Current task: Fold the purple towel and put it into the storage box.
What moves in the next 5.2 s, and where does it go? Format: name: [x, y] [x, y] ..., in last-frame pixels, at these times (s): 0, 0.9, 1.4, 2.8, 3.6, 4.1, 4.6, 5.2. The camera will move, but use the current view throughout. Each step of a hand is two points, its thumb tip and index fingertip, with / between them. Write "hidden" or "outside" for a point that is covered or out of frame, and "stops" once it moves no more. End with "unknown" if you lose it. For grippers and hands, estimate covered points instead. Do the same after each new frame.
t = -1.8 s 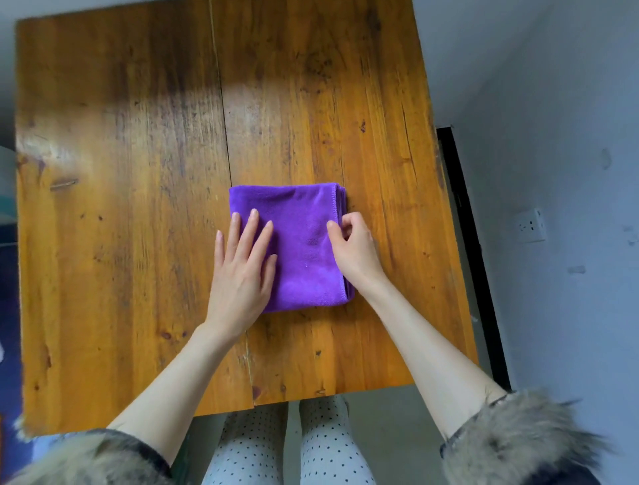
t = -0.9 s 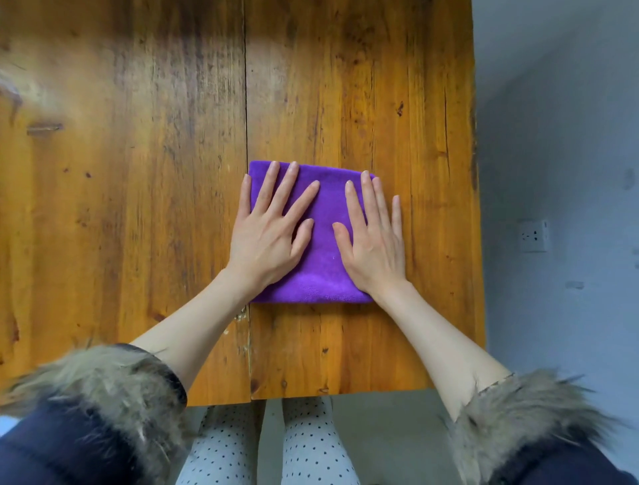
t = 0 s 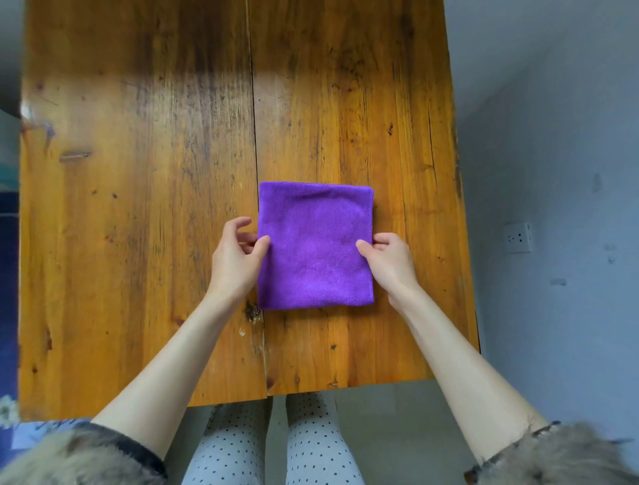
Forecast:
purple towel: [316, 245] [320, 246] [256, 261] outside outside outside outside outside
left hand: [266, 235]/[252, 217] [280, 253]/[272, 219] [201, 284]/[178, 239] outside outside outside outside outside
right hand: [359, 237]/[369, 236] [360, 234]/[360, 223] [303, 229]/[297, 212] outside outside outside outside outside

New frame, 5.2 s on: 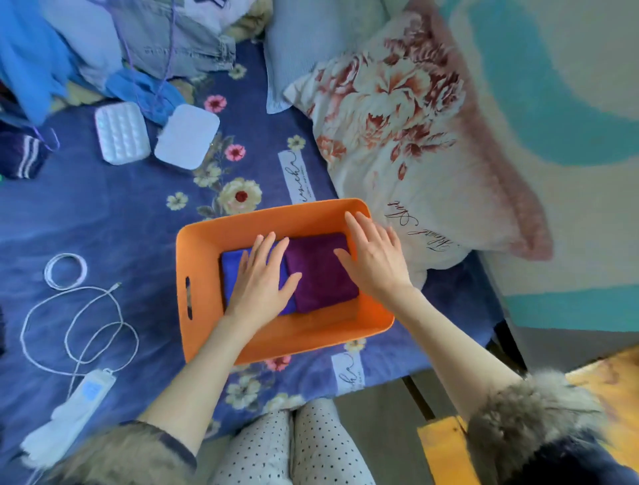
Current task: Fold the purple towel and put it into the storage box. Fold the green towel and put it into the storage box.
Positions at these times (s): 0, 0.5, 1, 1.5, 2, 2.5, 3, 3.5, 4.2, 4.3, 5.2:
left hand: [296, 270]/[283, 235] [402, 358]/[418, 307] outside unknown
right hand: [337, 248]/[350, 210] [463, 401]/[518, 370] outside unknown

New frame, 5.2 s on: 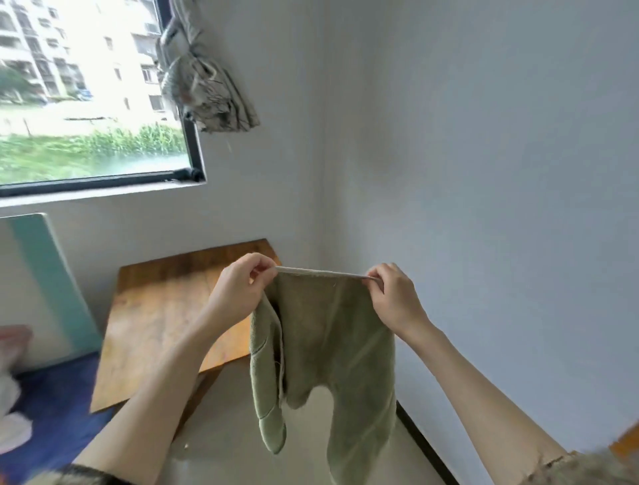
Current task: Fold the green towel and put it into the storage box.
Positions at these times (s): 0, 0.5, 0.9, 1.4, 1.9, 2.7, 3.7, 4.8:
green striped towel: [323, 345] [160, 313] [182, 298] [199, 290] [208, 286] [213, 299] [197, 297] [185, 299]
left hand: [272, 269]/[275, 272] [120, 263]/[123, 265] [136, 260]/[137, 265] [163, 265]/[165, 268] [180, 261]/[181, 264] [199, 313]/[190, 308] [141, 302]/[124, 311] [136, 318]/[136, 316]
right hand: [366, 278]/[365, 286] [207, 254]/[217, 259] [199, 245]/[214, 253] [211, 250]/[218, 254] [223, 250]/[226, 254] [204, 306]/[208, 292] [184, 298]/[191, 289] [146, 319]/[148, 308]

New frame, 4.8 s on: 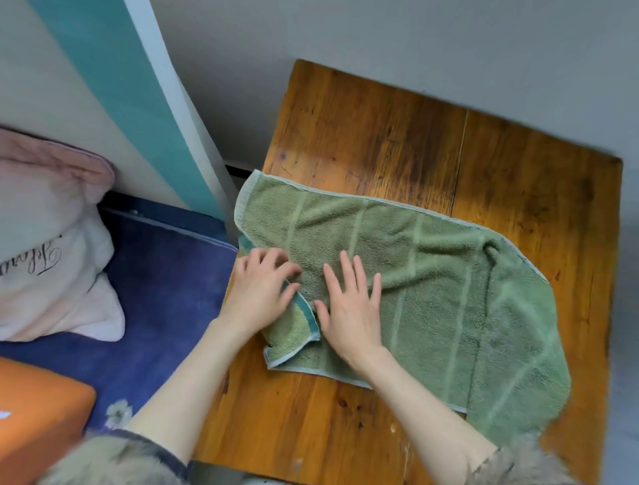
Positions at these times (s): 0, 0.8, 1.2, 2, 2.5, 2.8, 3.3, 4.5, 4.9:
green striped towel: [404, 305] [386, 314] [392, 316] [407, 322] [436, 322] [446, 320] [445, 326] [450, 337] [398, 347]
left hand: [299, 281]/[299, 264] [275, 323]/[274, 289] [299, 360]/[291, 296] [487, 328]/[499, 290] [495, 333]/[506, 281] [496, 332]/[508, 281] [522, 321]/[517, 306] [548, 317]/[555, 324] [385, 274]/[392, 279]
right hand: [315, 298]/[327, 261] [326, 371]/[322, 331] [343, 381]/[338, 347] [543, 351]/[547, 334] [603, 308]/[604, 308] [618, 310]/[613, 310] [587, 303]/[579, 294] [593, 266]/[596, 275] [441, 216]/[456, 228]

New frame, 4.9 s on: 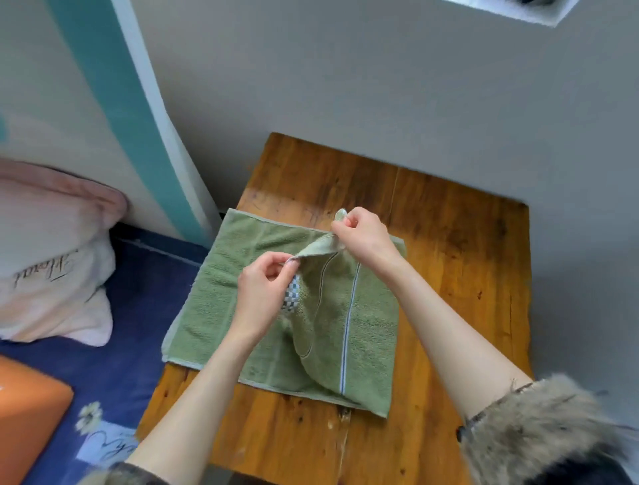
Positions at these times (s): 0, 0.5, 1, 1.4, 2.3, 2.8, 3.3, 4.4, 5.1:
green striped towel: [305, 315] [282, 308] [308, 311] [337, 345] [360, 358] [365, 373] [365, 359] [354, 338] [356, 347]
left hand: [296, 260]/[297, 261] [238, 300]/[223, 281] [274, 292]/[255, 257] [329, 297]/[329, 279] [316, 309]/[310, 299] [307, 292]/[305, 294] [282, 251]/[283, 261] [307, 247]/[303, 245] [305, 247]/[297, 246]
right hand: [337, 223]/[344, 229] [314, 270]/[324, 245] [351, 308]/[367, 282] [386, 370]/[401, 362] [438, 305]/[435, 306] [469, 317]/[465, 318] [480, 303]/[475, 299] [422, 261]/[421, 263] [451, 283]/[450, 287]

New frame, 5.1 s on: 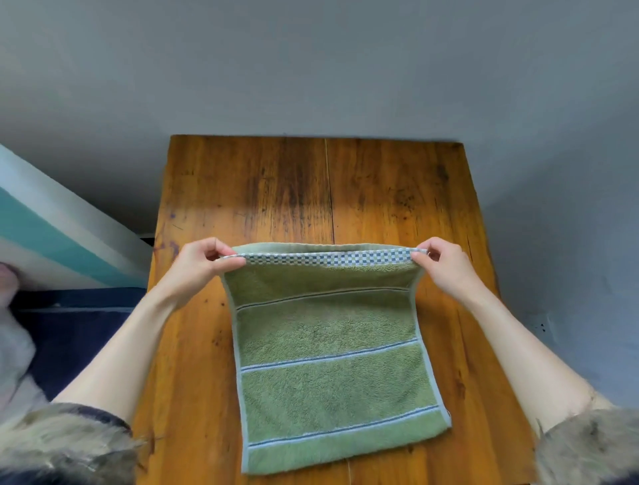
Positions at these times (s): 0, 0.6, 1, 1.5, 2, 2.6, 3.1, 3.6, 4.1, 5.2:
green striped towel: [332, 350] [365, 257] [395, 201] [376, 242] [348, 209] [347, 202] [350, 260] [343, 378] [328, 334] [325, 325]
left hand: [245, 259]/[235, 261] [162, 171]/[151, 174] [21, 13]/outside [73, 72]/[23, 46] [66, 107]/[12, 87] [143, 72]/[137, 68] [200, 289]/[199, 284] [233, 393]/[233, 394] [234, 290]/[235, 290] [244, 285]/[236, 265]
right hand: [411, 249]/[410, 253] [545, 169]/[555, 169] outside outside [616, 80]/outside [579, 64]/[545, 68] [514, 265]/[494, 257] [458, 368]/[453, 369] [412, 277]/[408, 276] [394, 273]/[403, 256]

